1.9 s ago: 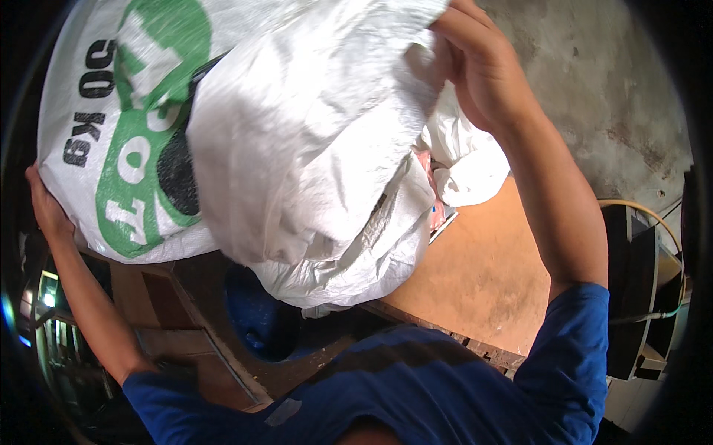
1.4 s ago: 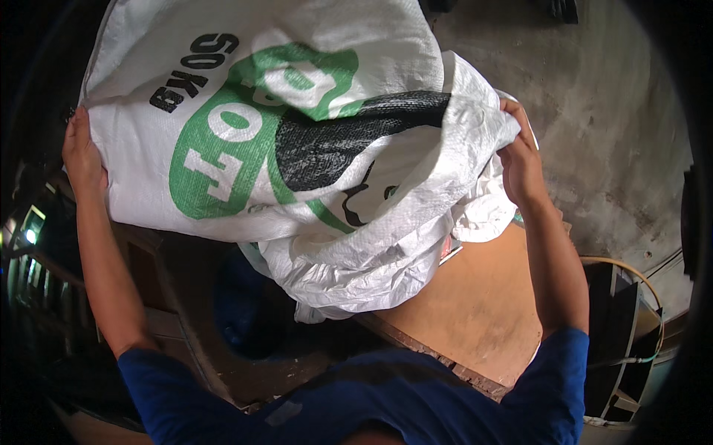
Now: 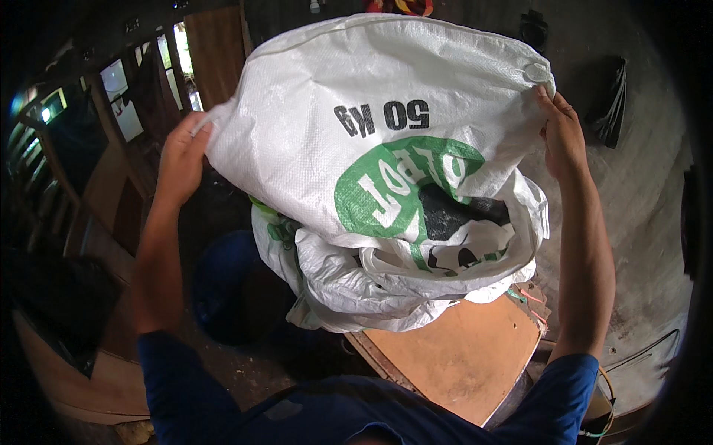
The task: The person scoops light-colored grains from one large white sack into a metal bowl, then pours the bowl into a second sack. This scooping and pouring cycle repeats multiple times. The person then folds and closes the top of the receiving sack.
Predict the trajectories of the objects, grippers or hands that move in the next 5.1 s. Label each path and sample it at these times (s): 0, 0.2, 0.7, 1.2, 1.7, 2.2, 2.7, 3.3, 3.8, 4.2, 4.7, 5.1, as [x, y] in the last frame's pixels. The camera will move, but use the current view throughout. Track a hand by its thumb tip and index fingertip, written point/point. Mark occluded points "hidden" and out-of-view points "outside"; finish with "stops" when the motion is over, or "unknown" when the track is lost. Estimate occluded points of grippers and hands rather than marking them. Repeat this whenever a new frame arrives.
white woven sack with green 50 kg print: [390, 156] [396, 160] [400, 161] [396, 162] [412, 145] [429, 147] [531, 235] [524, 339] [496, 343] [489, 343] [496, 322] [496, 322]
white grain sack with rolled rim: [356, 295] [356, 295] [356, 295] [356, 295] [356, 295] [356, 295] [356, 295] [356, 295] [356, 295] [356, 295] [377, 271] [387, 283]
left hand: [192, 116]/[204, 115] [194, 109]/[208, 111] [189, 98]/[203, 91] [162, 122]/[183, 110] [339, 268]/[305, 207] [401, 246]/[399, 236] [471, 164]/[473, 153] [520, 337]/[541, 318] [452, 371]/[463, 355] [431, 374]/[447, 357] [321, 291]/[306, 270] [335, 298]/[324, 271]
right hand: [551, 86]/[540, 86] [547, 94]/[540, 93] [538, 141]/[527, 143] [565, 96]/[553, 94] [557, 62]/[548, 64] [592, 68]/[580, 71] [619, 235]/[608, 236] [575, 363]/[565, 360] [492, 396]/[516, 380] [465, 387]/[481, 372] [430, 304]/[440, 275] [413, 305]/[422, 293]

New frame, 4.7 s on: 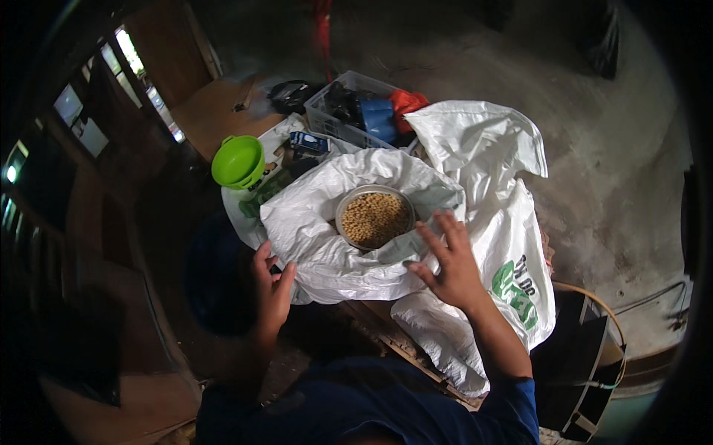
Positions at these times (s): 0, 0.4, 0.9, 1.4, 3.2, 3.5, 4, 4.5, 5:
white grain sack with rolled rim: [359, 228] [345, 230] [345, 236] [364, 235] [379, 136] [458, 150] [556, 237] [533, 275] [500, 262]
left hand: [293, 268]/[273, 247] [310, 272]/[295, 242] [310, 295]/[294, 254] [309, 267]/[289, 238] [270, 199]/[263, 181] [323, 140]/[319, 119] [483, 159]/[480, 144] [444, 220]/[443, 210] [435, 326]/[446, 306]
right hand: [417, 266]/[425, 231] [400, 266]/[409, 251] [413, 219]/[417, 218] [459, 249]/[460, 225] [475, 100]/[466, 96] [584, 141]/[593, 135] [638, 251]/[652, 237] [578, 312]/[583, 298] [513, 294]/[527, 284]

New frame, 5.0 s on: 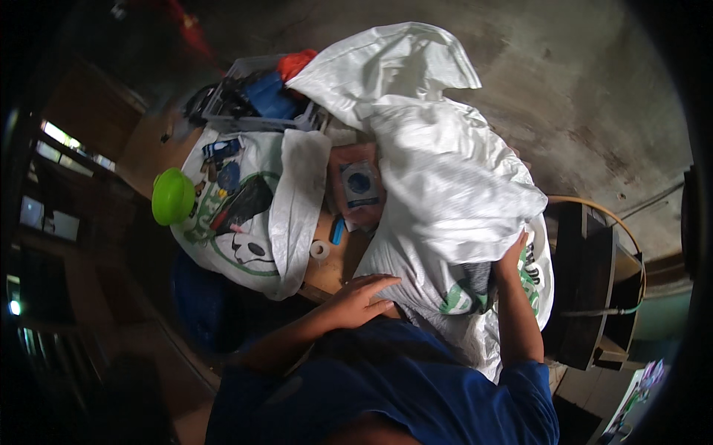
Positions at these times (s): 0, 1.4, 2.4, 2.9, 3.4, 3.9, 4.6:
white woven sack with green 50 kg print: [490, 328] [515, 309] [505, 243] [513, 247] [518, 252] [511, 263] [514, 254]
white grain sack with rolled rim: [446, 211] [459, 209] [429, 178] [428, 182] [435, 188] [441, 192] hidden
left hand: [391, 302]/[399, 276] [480, 266]/[504, 221] [437, 240]/[446, 207] [460, 281]/[460, 228] [466, 272]/[462, 227] [462, 271]/[463, 227] unknown
right hand: [490, 231]/[505, 214] [556, 326]/[542, 297] [461, 207]/[491, 189] [464, 215]/[490, 193] [471, 226]/[493, 203] [504, 253]/[532, 228] [480, 252]/[499, 225]

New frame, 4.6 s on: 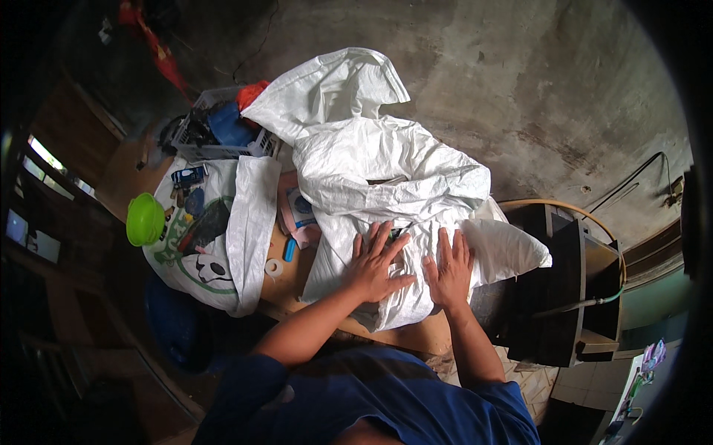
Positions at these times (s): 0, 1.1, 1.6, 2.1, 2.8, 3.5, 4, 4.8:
white woven sack with green 50 kg print: [462, 256] [476, 258] stops

